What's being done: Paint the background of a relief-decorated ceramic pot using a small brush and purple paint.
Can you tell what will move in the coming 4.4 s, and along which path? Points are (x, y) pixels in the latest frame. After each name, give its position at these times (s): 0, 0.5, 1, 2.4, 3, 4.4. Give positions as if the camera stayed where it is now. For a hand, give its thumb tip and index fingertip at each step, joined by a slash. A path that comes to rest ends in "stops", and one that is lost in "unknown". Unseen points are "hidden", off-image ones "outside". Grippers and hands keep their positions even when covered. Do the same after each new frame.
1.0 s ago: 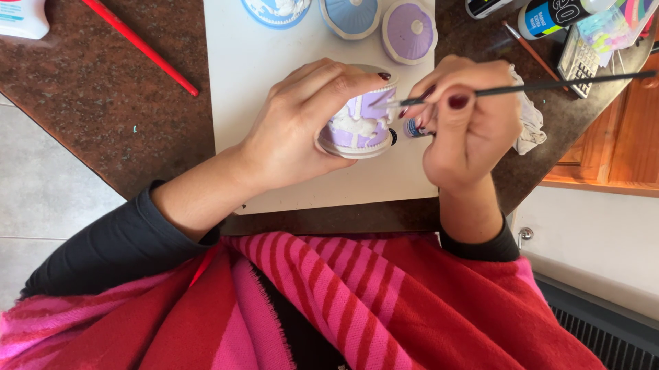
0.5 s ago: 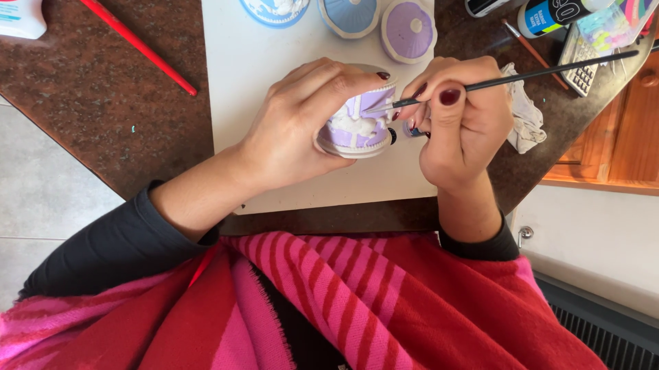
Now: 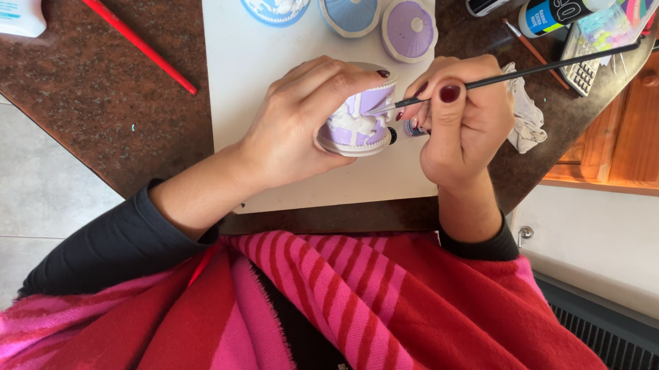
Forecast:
purple and white relief ceramic pot: (356, 113) (357, 113) (359, 112) (361, 111) (370, 115) (365, 116)
thin black paintbrush: (505, 77) (525, 79) (527, 76) (534, 96) (576, 85) (542, 100)
right hand: (448, 86)/(435, 85) (468, 88)/(453, 79) (471, 85)/(456, 78) (494, 87)/(482, 84) (547, 79)/(524, 80) (509, 100)/(489, 94)

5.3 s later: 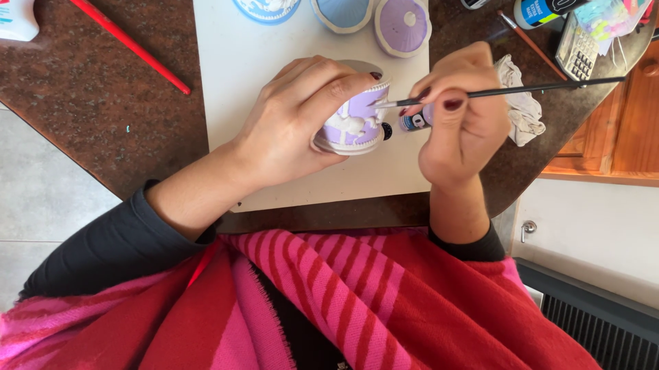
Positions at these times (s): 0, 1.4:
right hand: (450, 92)/(428, 89) (442, 106)/(427, 99)

